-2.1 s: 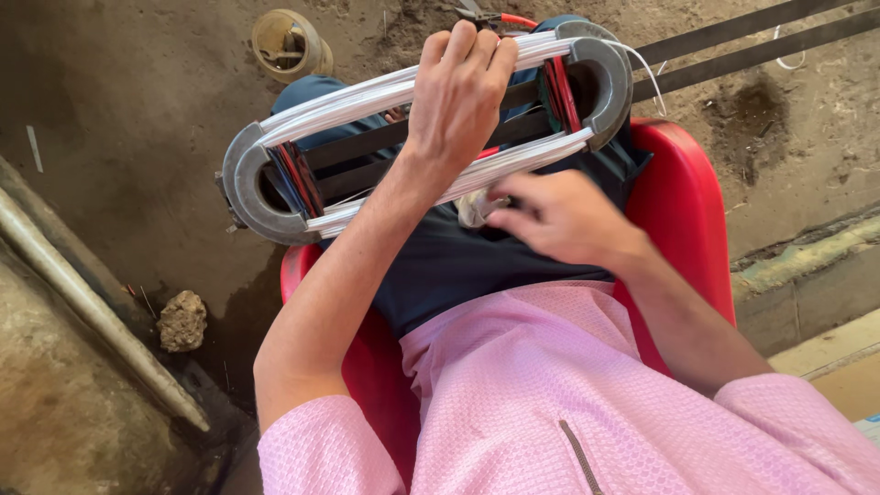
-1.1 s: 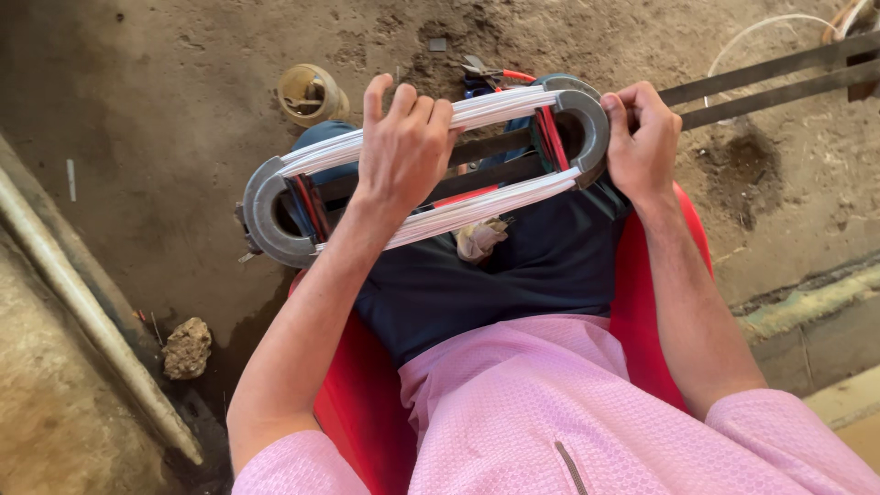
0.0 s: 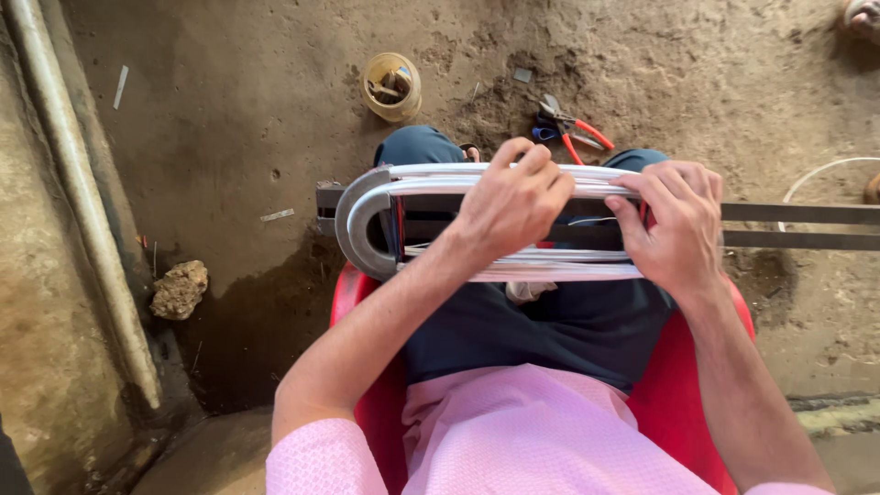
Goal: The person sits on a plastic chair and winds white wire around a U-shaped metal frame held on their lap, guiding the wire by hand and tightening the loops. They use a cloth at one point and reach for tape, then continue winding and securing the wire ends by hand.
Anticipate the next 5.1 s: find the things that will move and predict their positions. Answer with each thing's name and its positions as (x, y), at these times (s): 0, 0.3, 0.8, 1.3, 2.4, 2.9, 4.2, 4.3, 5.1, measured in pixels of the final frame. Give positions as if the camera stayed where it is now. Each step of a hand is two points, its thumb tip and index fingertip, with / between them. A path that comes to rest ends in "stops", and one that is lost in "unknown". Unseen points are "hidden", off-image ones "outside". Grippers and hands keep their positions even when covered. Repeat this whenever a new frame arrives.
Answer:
metal winding frame with white wire coils: (523, 223) (521, 225) (526, 230) (528, 223) (548, 220) (553, 211) (648, 294) (654, 300) (639, 326)
yellowish plastic jar: (392, 87) (392, 87) (392, 87) (392, 87) (392, 87) (392, 87) (417, 106) (420, 108) (422, 115)
left hand: (558, 196)/(553, 189) (557, 200)/(553, 195) (557, 204)/(558, 181) (552, 206)/(557, 190) (591, 183)/(586, 177) (611, 184)/(606, 178) (463, 142)/(427, 96) (457, 140)/(431, 104) (438, 123)/(431, 118)
right hand: (610, 200)/(621, 182) (607, 206)/(619, 186) (619, 222)/(626, 204) (611, 226)/(620, 201) (677, 183)/(680, 187) (666, 185)/(677, 179) unknown

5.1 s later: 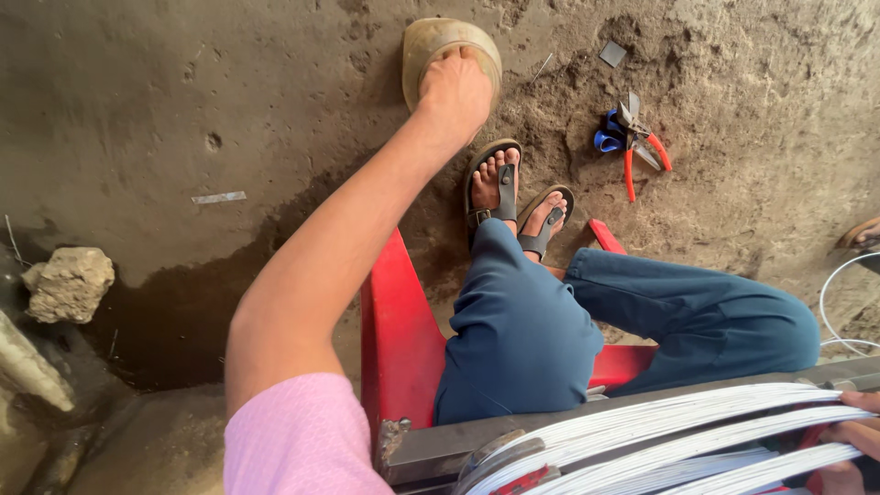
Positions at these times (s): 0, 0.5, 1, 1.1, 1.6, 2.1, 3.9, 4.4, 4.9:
metal winding frame with white wire coils: (667, 447) (635, 468) (608, 472) (616, 460) (779, 465) (750, 459) (772, 368) (742, 355) (668, 336)
yellowish plastic jar: (450, 65) (441, 73) (431, 71) (427, 68) (416, 72) (416, 73) (478, 64) stops
left hand: (474, 90)/(463, 74) (458, 96)/(446, 81) (436, 107)/(424, 92) (425, 106)/(414, 91) (418, 85)/(408, 69) (338, 82)/(327, 63) (434, 33)/(423, 11) (446, 18)/outside (393, 172)/(389, 163)
right hand: (791, 419)/(812, 400) (735, 428)/(756, 404) (726, 463)/(742, 431) (722, 461)/(736, 425) (768, 447)/(809, 430) (765, 446)/(802, 427) (748, 396)/(773, 367) (754, 376)/(794, 342) (797, 370)/(838, 371)

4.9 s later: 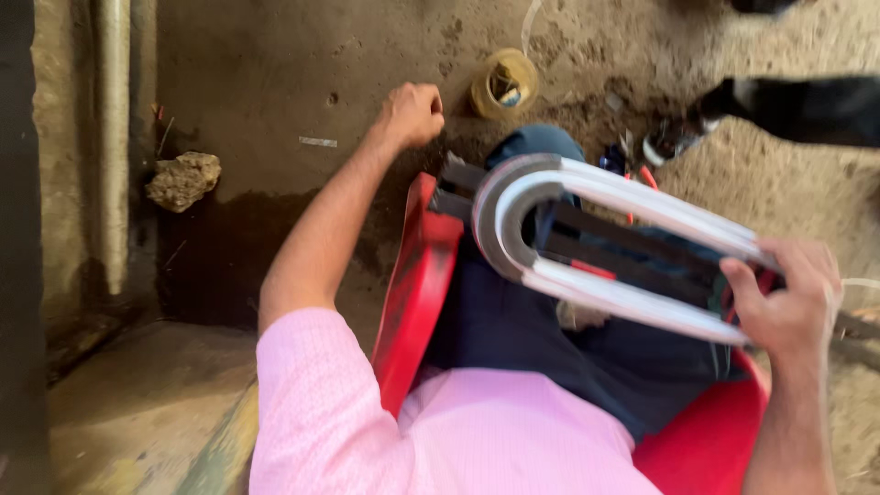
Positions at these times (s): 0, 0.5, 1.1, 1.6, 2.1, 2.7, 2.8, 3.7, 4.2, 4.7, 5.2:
metal winding frame with white wire coils: (626, 250) (596, 232) (588, 288) (567, 255) (615, 220) (593, 253) (590, 254) (601, 282) (647, 333) (659, 378) (678, 330)
left hand: (438, 113)/(437, 110) (632, 184)/(637, 169) outside unknown
right hand: (724, 269)/(752, 262) (729, 255)/(742, 263) (680, 298)/(699, 301) (647, 252)/(661, 255) (665, 220)/(678, 225) (674, 233)/(692, 230) (684, 242)/(695, 244) (688, 285)/(698, 287) (729, 336)/(739, 334) (762, 388)/(773, 384) (778, 360)/(787, 365)

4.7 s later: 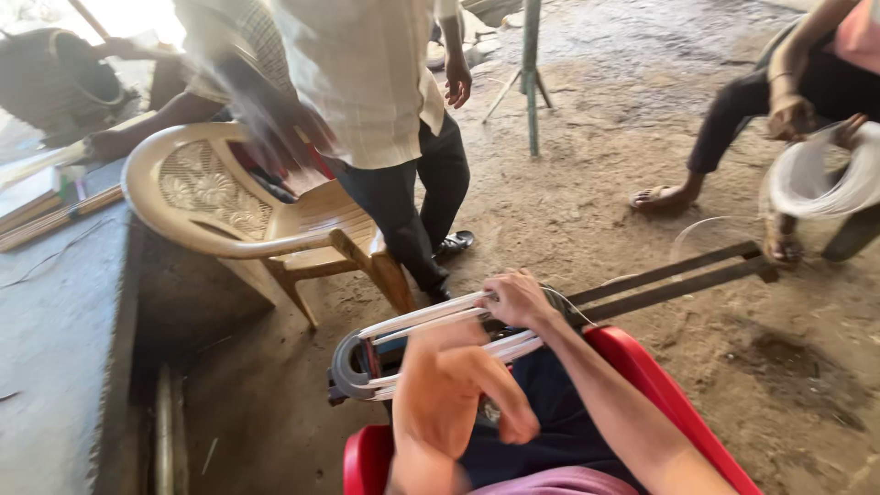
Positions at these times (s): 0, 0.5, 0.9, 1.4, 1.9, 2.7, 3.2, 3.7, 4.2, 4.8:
metal winding frame with white wire coils: (447, 344) (405, 315) (419, 333) (454, 352) (406, 337) (408, 315) (411, 326) (503, 403) (512, 420) (419, 334)
white tying string: hidden hidden (357, 327) (357, 327) (357, 327) (357, 327) (357, 327) (357, 327) (355, 336) (295, 293)
left hand: (401, 412)/(439, 313) (100, 376)/(152, 316) (241, 353)/(253, 355) (374, 347)/(370, 344) unknown
right hand: (474, 296)/(485, 291) (439, 281)/(446, 278) (449, 288)/(456, 280) (484, 294)/(486, 286) (439, 298)/(450, 291) (428, 283)/(438, 275) (436, 288)/(446, 280) (540, 331)/(555, 333) (556, 344)/(568, 347) (448, 296)/(455, 286)

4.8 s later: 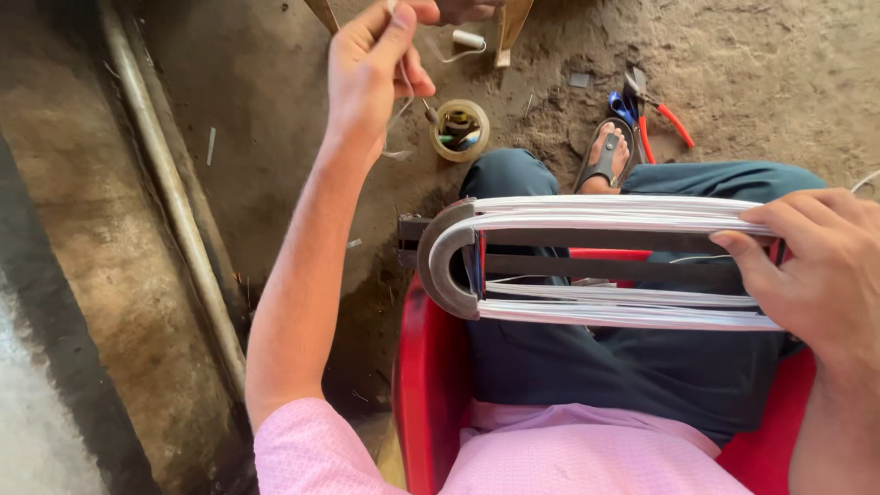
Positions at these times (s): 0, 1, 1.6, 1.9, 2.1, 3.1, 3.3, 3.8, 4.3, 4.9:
metal winding frame with white wire coils: (619, 261) (629, 256) (603, 260) (637, 252) (627, 256) (609, 250) (602, 249) (606, 239) (611, 265) (631, 250)
white tying string: (404, 83) hidden (690, 204) (731, 171) (674, 167) (787, 185) (771, 197) (761, 193) (706, 211) (735, 182)
left hand: (398, 20)/(419, 37) (614, 204)/(617, 161) (676, 216)/(709, 184) (669, 218)/(740, 166) (658, 217)/(716, 160) (672, 218)/(705, 211) (679, 213)/(716, 199) (683, 216)/(728, 182) (696, 224)/(699, 212) (699, 216)/(696, 192)
right hand: (719, 234)/(749, 226) (682, 219)/(714, 212) (687, 221)/(718, 202) (712, 218)/(773, 148) (681, 213)/(656, 164) (870, 151)/outside unknown

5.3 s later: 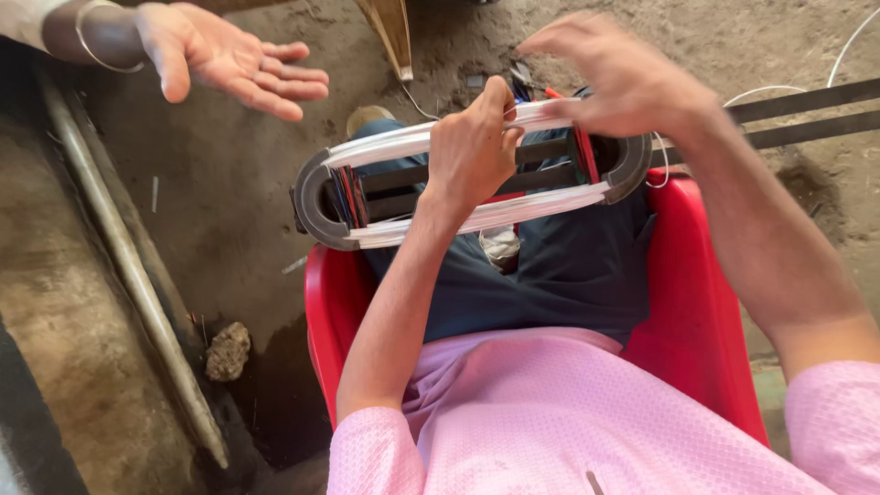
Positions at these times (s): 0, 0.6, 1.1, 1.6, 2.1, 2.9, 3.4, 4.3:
metal winding frame with white wire coils: (474, 173) (471, 180) (467, 173) (470, 167) (469, 166) (466, 166) (455, 134) (463, 134)
white tying string: (512, 113) (534, 119) (516, 89) (518, 89) (513, 78) (525, 125) (502, 58) (506, 65)
left hand: (518, 131)/(503, 107) (526, 134)/(506, 114) (512, 130)/(510, 109) (515, 122)/(510, 103) (513, 120)/(511, 92) (515, 125)/(520, 93) (492, 84)/(495, 72) (506, 91)/(504, 69)
right hand: (552, 108)/(540, 57) (560, 88)/(552, 100) (540, 80)/(530, 79) (534, 80)/(526, 75) (524, 82)/(518, 77) (500, 147)/(493, 132) (511, 38)/(502, 37) (514, 40)/(507, 37)

